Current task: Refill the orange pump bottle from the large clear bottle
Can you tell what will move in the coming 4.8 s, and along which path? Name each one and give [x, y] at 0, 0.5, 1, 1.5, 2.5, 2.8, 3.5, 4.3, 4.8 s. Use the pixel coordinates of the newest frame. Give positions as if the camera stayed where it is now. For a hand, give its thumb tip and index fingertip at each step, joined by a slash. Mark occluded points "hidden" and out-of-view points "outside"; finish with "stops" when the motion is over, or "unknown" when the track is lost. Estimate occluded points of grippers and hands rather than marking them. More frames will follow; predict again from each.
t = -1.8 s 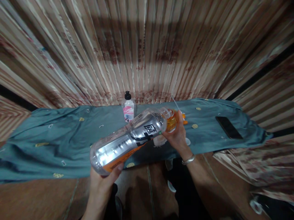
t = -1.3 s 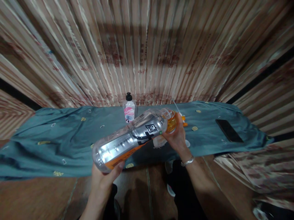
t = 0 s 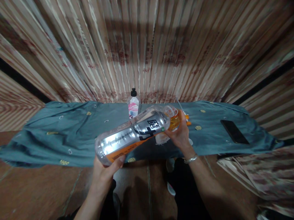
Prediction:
large clear bottle with silver and orange label: [135, 136] [134, 136] [133, 136] [131, 136] [129, 137] stops
left hand: [125, 152]/[116, 134] [123, 152]/[116, 135] [122, 152]/[119, 143] [121, 151]/[117, 140] [116, 154]/[116, 144] [116, 154]/[115, 143] [119, 152]/[114, 141] stops

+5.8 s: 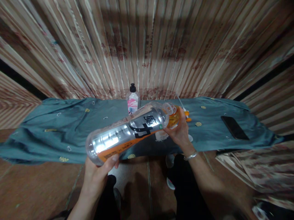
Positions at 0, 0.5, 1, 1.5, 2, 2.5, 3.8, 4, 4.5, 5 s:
left hand: [120, 148]/[113, 137] [120, 149]/[111, 134] [122, 148]/[114, 135] [123, 147]/[111, 133] [123, 147]/[113, 134] [123, 146]/[111, 129] [122, 146]/[114, 132] [122, 147]/[117, 139] [125, 147]/[118, 137] [123, 148]/[118, 141]

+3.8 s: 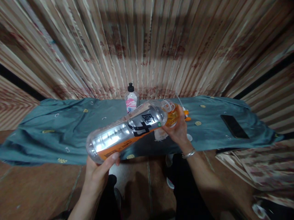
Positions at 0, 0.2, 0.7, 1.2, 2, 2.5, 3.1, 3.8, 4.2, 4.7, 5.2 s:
left hand: [120, 148]/[111, 133] [119, 148]/[114, 140] [122, 148]/[116, 138] [121, 150]/[116, 142] [117, 148]/[114, 148] [116, 146]/[115, 150] [116, 145]/[116, 156] [117, 144]/[115, 157] [116, 144]/[115, 156] [118, 144]/[116, 155] [118, 144]/[115, 157]

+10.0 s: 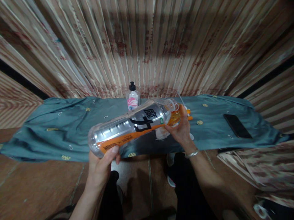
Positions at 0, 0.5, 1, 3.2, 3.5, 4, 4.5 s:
large clear bottle with silver and orange label: [131, 127] [132, 128] [135, 128] [139, 121] [137, 121] [131, 122] [126, 124]
left hand: [120, 142]/[116, 155] [122, 143]/[120, 151] [127, 145]/[120, 154] [130, 137]/[124, 124] [127, 136]/[121, 126] [120, 137]/[118, 134] [116, 136]/[115, 134]

